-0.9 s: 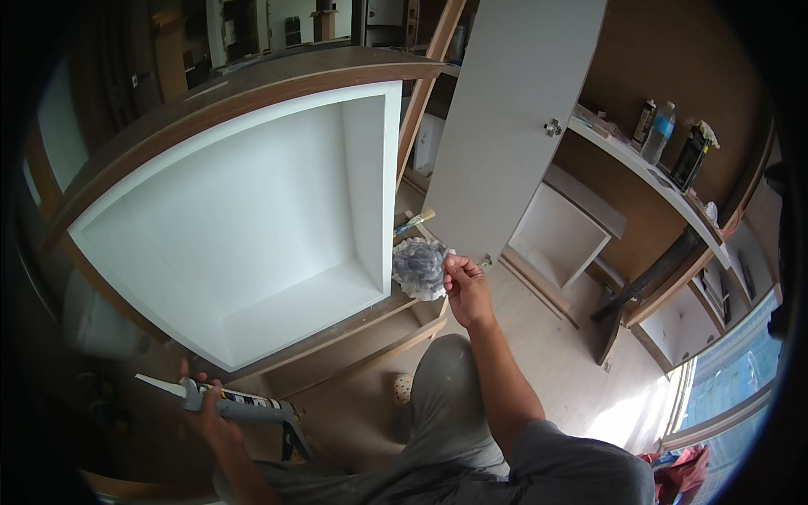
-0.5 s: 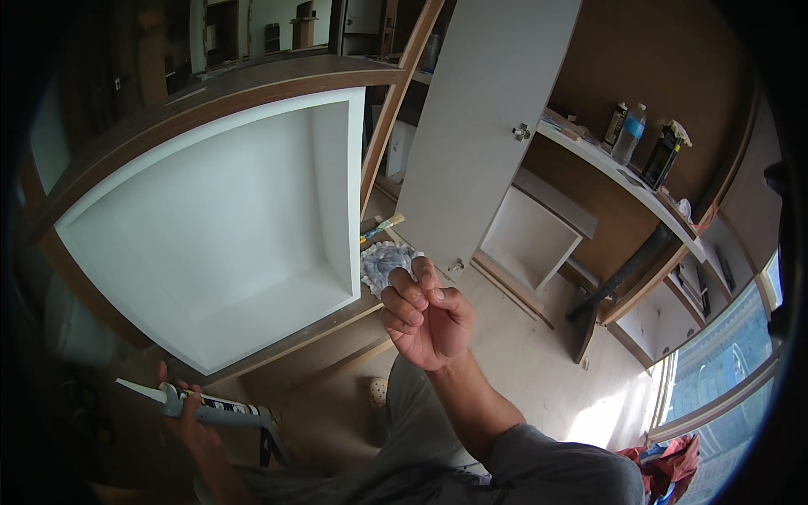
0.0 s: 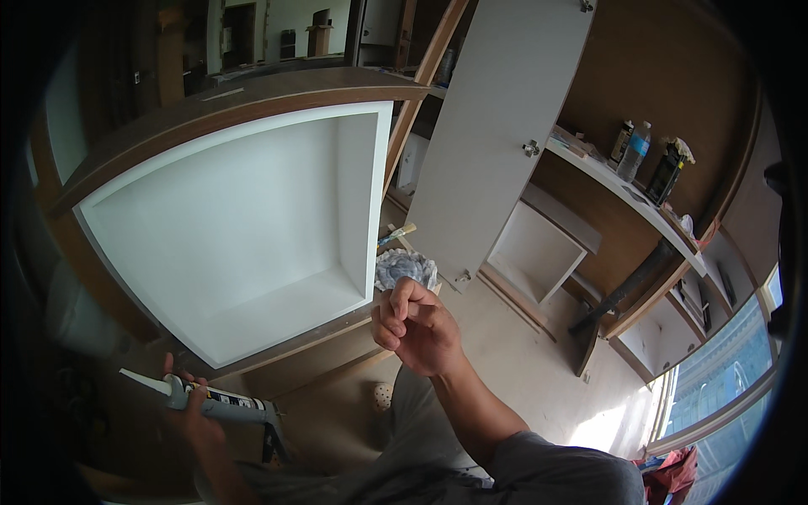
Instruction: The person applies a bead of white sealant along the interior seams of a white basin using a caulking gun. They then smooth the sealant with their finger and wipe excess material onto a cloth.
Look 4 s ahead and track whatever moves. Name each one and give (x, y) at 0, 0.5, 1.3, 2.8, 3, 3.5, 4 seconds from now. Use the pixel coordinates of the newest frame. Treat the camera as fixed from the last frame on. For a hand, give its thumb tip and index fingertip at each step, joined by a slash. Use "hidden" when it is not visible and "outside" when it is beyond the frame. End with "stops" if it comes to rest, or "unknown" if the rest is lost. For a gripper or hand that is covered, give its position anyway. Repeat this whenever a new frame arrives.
grey caulking gun with sealant tube: (225, 405) (226, 405) (259, 398) (330, 395) (331, 394) (287, 383) (257, 394)
left hand: (201, 392)/(168, 356) (207, 394)/(172, 356) (195, 392)/(163, 337) (322, 402)/(273, 372) (320, 404)/(270, 376) (266, 375)/(234, 365) (276, 375)/(250, 366)
right hand: (410, 308)/(408, 317) (392, 314)/(375, 320) (391, 444)/(333, 427) (413, 435)/(418, 453) (409, 432)/(415, 451) (362, 404)/(355, 413) (234, 386)/(216, 350)

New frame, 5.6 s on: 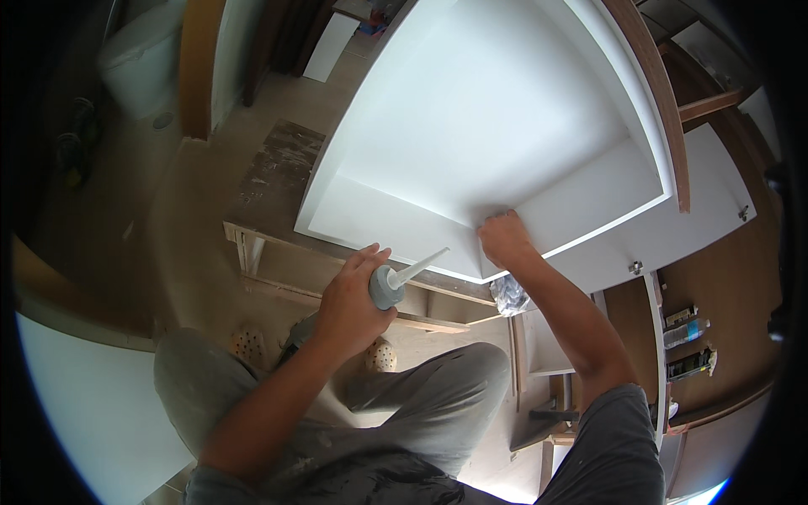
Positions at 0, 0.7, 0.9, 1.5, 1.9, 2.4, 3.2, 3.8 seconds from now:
right hand: (491, 240)/(490, 243) (478, 241)/(479, 243) (482, 254)/(483, 255) (494, 277)/(493, 276) (492, 240)/(480, 230) (487, 241)/(488, 240) (496, 296)/(496, 291) (473, 247)/(469, 246)

